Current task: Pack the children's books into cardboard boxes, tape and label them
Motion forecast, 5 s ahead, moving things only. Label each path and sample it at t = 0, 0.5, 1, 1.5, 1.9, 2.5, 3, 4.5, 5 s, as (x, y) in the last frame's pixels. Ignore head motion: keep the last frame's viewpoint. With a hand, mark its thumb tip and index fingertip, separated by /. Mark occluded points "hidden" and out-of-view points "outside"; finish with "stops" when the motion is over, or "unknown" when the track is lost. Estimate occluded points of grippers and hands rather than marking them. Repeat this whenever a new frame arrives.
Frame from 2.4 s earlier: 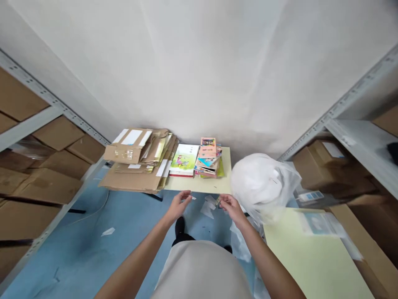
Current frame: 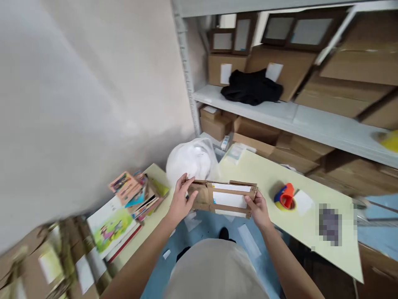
small cardboard box with white labels: (223, 198) (279, 165) (267, 152) (265, 155) (271, 160) (273, 157) (267, 164) (273, 161) (271, 160)
left hand: (195, 193)/(195, 180) (236, 169)/(237, 170) (241, 164)/(242, 167) (243, 166)/(243, 162) (241, 166)/(237, 161) (248, 174)/(250, 167) (247, 182)/(247, 180) (257, 182)/(264, 172) (254, 182)/(254, 165)
right hand: (246, 197)/(246, 193) (282, 190)/(283, 188) (280, 182)/(278, 186) (278, 186)/(280, 187) (273, 189)/(272, 180) (268, 184)/(276, 168) (275, 201)/(268, 187) (266, 190)/(272, 179) (278, 193)/(283, 194)

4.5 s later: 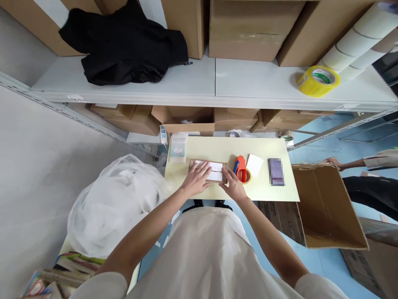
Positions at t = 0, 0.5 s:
left hand: (209, 183)/(212, 167) (206, 183)/(199, 162)
right hand: (221, 184)/(222, 168) (233, 175)/(237, 171)

